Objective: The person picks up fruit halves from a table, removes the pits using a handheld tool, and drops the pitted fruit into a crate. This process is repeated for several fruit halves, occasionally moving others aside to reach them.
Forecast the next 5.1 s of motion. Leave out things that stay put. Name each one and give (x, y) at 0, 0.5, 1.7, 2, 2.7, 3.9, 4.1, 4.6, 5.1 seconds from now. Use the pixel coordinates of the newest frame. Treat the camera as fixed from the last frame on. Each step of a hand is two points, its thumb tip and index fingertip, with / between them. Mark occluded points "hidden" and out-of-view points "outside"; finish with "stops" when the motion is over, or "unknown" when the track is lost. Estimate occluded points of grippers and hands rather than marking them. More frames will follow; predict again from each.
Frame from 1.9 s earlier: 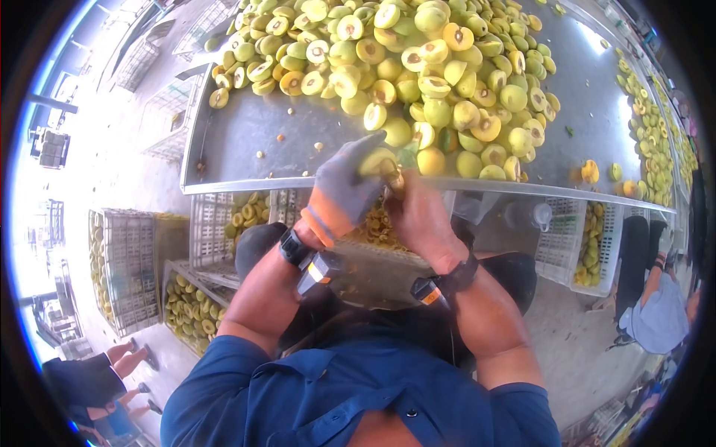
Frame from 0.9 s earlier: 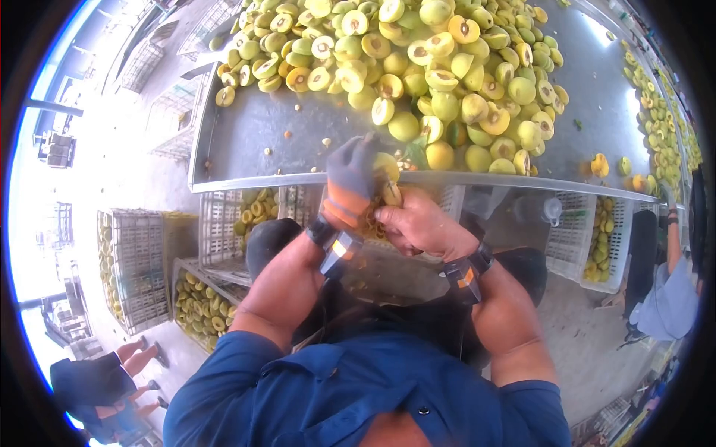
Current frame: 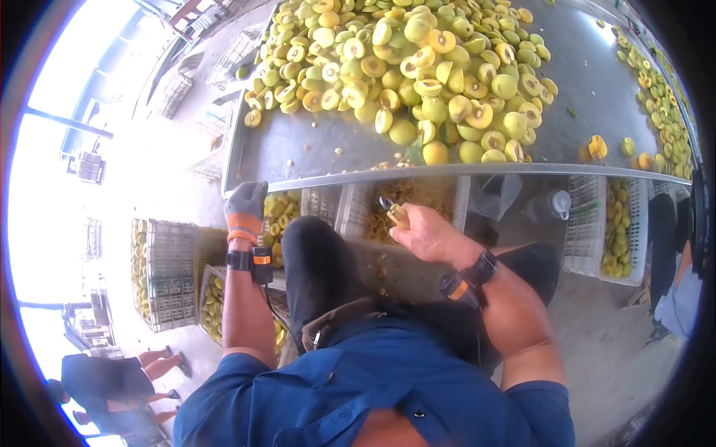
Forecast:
pitting tool with yellowish handle: (394, 212) (393, 195) (394, 168) (396, 170) (373, 198) (391, 174) (392, 175) (388, 197) (382, 192)
yellow-green fruit half: (384, 121) (384, 116) (373, 152) (379, 154) (380, 182) hidden hidden hidden hidden
yellow-green fruit half: hidden hidden (327, 130) (327, 130) (327, 130) (349, 140) (367, 158) hidden hidden
left hand: (265, 182)/(264, 182) (388, 129)/(386, 103) (374, 157)/(371, 132) (379, 159)/(376, 135) (381, 166)/(390, 160) (350, 150)/(352, 126) (360, 162)/(362, 140) (253, 220)/(252, 216) (319, 129)/(311, 115)
right hand: (393, 232)/(402, 226) (393, 210)/(401, 206) (388, 180)/(390, 172) (389, 183)/(391, 176) (362, 217)/(375, 226) (383, 188)/(384, 183) (384, 188)/(383, 183) (383, 207)/(388, 202) (379, 205)/(389, 202)

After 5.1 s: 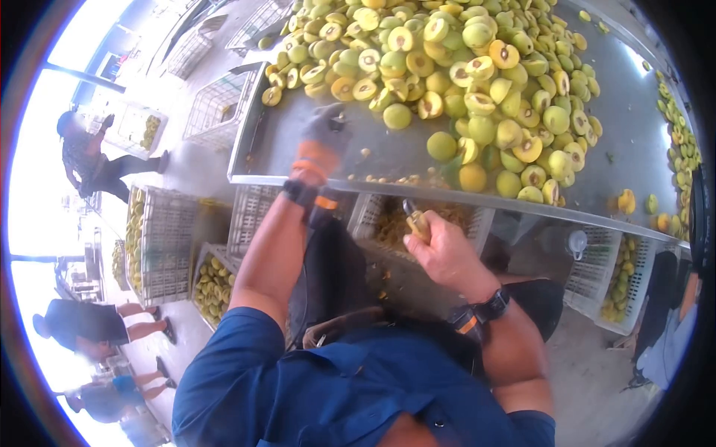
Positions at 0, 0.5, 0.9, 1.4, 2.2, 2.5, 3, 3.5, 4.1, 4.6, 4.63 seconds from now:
pitting tool with yellowish handle: (415, 220) (426, 207) (434, 210) (442, 203) (433, 193) (430, 201) (423, 203) (413, 213) (410, 227) (406, 250) (405, 253)
yellow-green fruit half: (396, 116) (393, 130) (415, 185) (422, 173) (417, 172) (419, 174) (418, 181) (412, 191) (416, 207) (415, 225) (415, 227)
left hand: (349, 126)/(342, 109) (391, 139)/(394, 122) (402, 182)/(419, 165) (410, 171)/(422, 153) (409, 181)/(412, 153) (413, 186)/(415, 158) (414, 175)/(424, 164) (408, 180)/(417, 167) (421, 191)/(423, 190) (419, 206)/(424, 215) (420, 207)/(425, 215)
right hand: (411, 236)/(419, 231) (417, 225)/(422, 214) (425, 229)/(428, 208) (428, 217)/(427, 206) (424, 207)/(426, 200) (417, 220)/(416, 224) (410, 215)/(407, 210) (403, 236)/(399, 235) (394, 246)/(404, 255) (390, 268)/(395, 279) (389, 270)/(393, 283)

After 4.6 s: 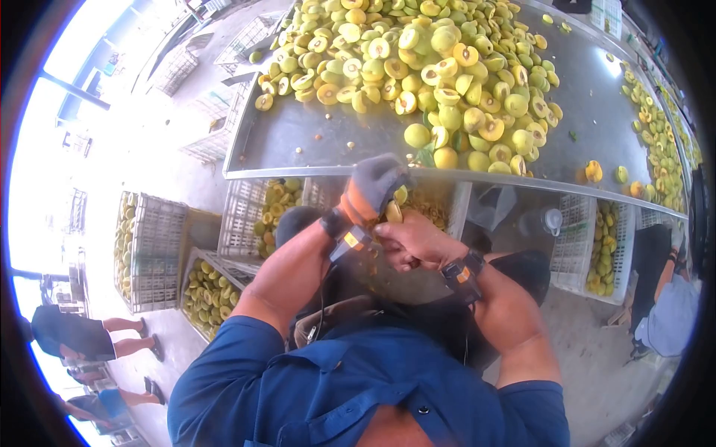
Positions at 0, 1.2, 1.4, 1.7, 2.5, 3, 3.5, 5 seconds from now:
pitting tool with yellowish handle: (393, 211) (402, 205) (401, 201) (420, 180) (421, 183) (415, 183) (404, 184) (394, 214)
yellow-green fruit half: (399, 194) (317, 183) hidden hidden hidden hidden hidden hidden
yellow-green fruit half: (417, 135) (417, 135) (417, 135) (417, 135) (397, 159) (399, 166) (391, 166) hidden
green leaf: (425, 155) (425, 155) (425, 155) (425, 155) (398, 176) (403, 184) (388, 180) (390, 205)
left hand: (402, 172)/(406, 180) (314, 177)/(312, 157) (262, 170)/(261, 167) (409, 139)/(404, 117) (390, 170)/(400, 143) (394, 174)/(404, 149) (382, 172)/(395, 152) (267, 161)/(261, 158)
right hand: (380, 228)/(385, 239) (392, 223)/(400, 231) (396, 215)/(402, 218) (409, 189)/(412, 188) (406, 193)/(405, 194) (406, 196)/(403, 193) (398, 202)/(395, 195) (399, 228)/(404, 221)

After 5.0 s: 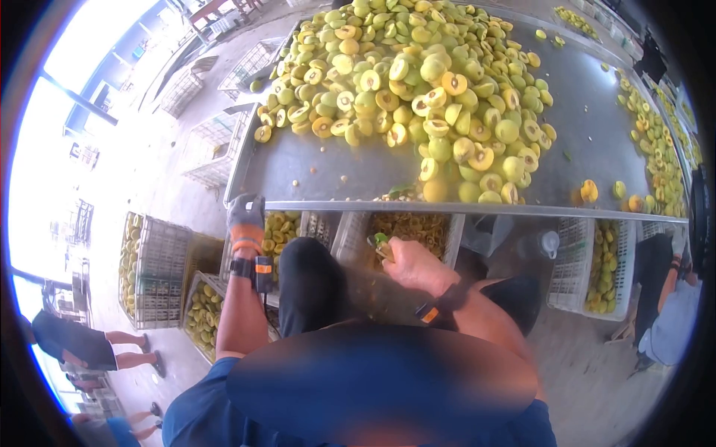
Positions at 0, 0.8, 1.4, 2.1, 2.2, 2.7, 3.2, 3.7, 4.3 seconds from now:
pitting tool with yellowish handle: (383, 248) (396, 205) (401, 211) (386, 235) (384, 240) (368, 253) (392, 257) (384, 240) (390, 226)
green leaf: (380, 238) (403, 190) (409, 202) (395, 224) (393, 229) (399, 240) (404, 248) (384, 229) (387, 218)
yellow-green fruit half: hidden (376, 173) (392, 191) (385, 214) (384, 219) (373, 227) hidden hidden hidden
left hand: (264, 195)/(258, 191) (375, 177)/(372, 164) (386, 196)/(385, 184) (381, 197)/(386, 200) (380, 202)/(384, 204) (376, 228)/(375, 207) (265, 200)/(261, 202) (374, 79)/(371, 61) (372, 152)/(368, 139)
right hand: (387, 261)/(393, 254) (391, 216)/(395, 210) (389, 228)/(389, 224) (371, 256)/(375, 261) (370, 260)/(376, 267) (360, 271)/(375, 281) (389, 274)/(398, 280) (383, 252)/(392, 250) (385, 240)/(390, 235)

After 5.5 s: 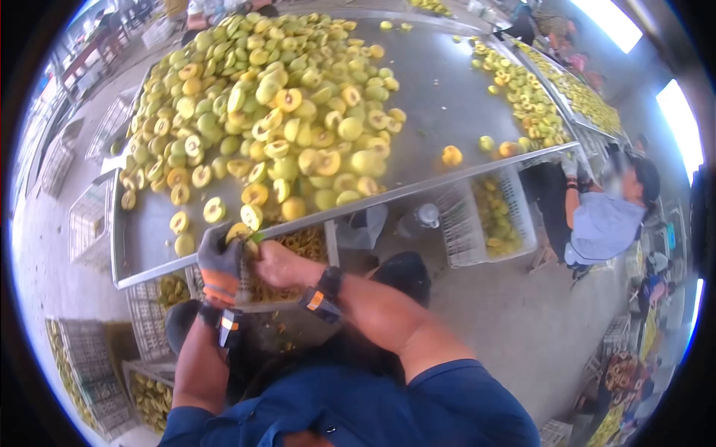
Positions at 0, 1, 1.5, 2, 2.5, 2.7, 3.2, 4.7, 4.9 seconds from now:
pitting tool with yellowish handle: (253, 247) (257, 275) (263, 279) (248, 267) (258, 264) (257, 259) (249, 269) (260, 259) (258, 242)
green leaf: (256, 237) (222, 256) hidden hidden hidden hidden hidden hidden hidden
yellow fruit half: (238, 234) (213, 247) hidden hidden hidden hidden hidden hidden hidden
yellow fruit half: (185, 244) (185, 244) (185, 244) (182, 243) (244, 255) (249, 251) (247, 255) hidden hidden
yellow-green fruit half: (214, 209) (214, 209) (214, 209) (214, 209) (214, 209) (214, 209) (214, 209) (220, 214) (231, 221)
left hand: (236, 239)/(232, 225) (204, 232)/(209, 227) (158, 248)/(146, 244) (188, 245)/(182, 228) (237, 254)/(234, 239) (236, 246)/(234, 234) (231, 238)/(230, 228) (225, 217)/(221, 201) (235, 229)/(230, 209)
right hand: (249, 266)/(246, 264) (261, 296)/(266, 297) (271, 290)/(277, 279) (248, 283)/(253, 272) (256, 286)/(249, 280) (256, 279)/(250, 272) (250, 293)/(246, 294) (260, 273)/(265, 265) (255, 257)/(259, 246)

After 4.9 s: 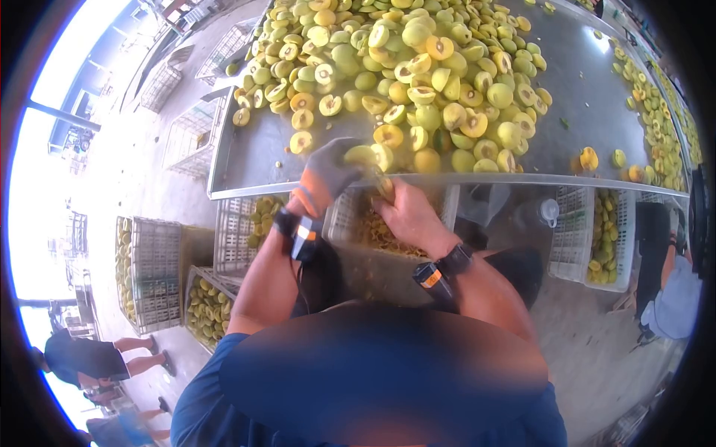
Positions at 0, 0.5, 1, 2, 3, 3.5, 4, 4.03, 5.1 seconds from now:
pitting tool with yellowish handle: (384, 186) (386, 196) (378, 199) (379, 202) (381, 203) (370, 216) (383, 227) (384, 228) (369, 192)
yellow-green fruit half: (360, 156) (372, 178) (363, 179) (368, 183) (374, 180) (376, 197) (332, 180) (328, 180) hidden
yellow fruit half: (300, 142) (300, 142) (300, 142) (300, 142) (300, 142) (300, 142) (300, 142) (300, 142) (330, 154)
left hand: (361, 166)/(360, 144) (373, 187)/(368, 164) (362, 190)/(358, 167) (354, 168)/(362, 164) (357, 157)/(370, 164) (384, 177)/(386, 183) (329, 178)/(328, 160) (325, 179)/(324, 159) (332, 158)/(328, 141)
right hand: (377, 201)/(383, 190) (380, 212)/(377, 214) (371, 214)/(368, 210) (367, 215)/(365, 220) (370, 220)/(365, 217) (360, 236)/(356, 239) (376, 247)/(386, 246) (378, 244)/(388, 244) (368, 205)/(376, 199)

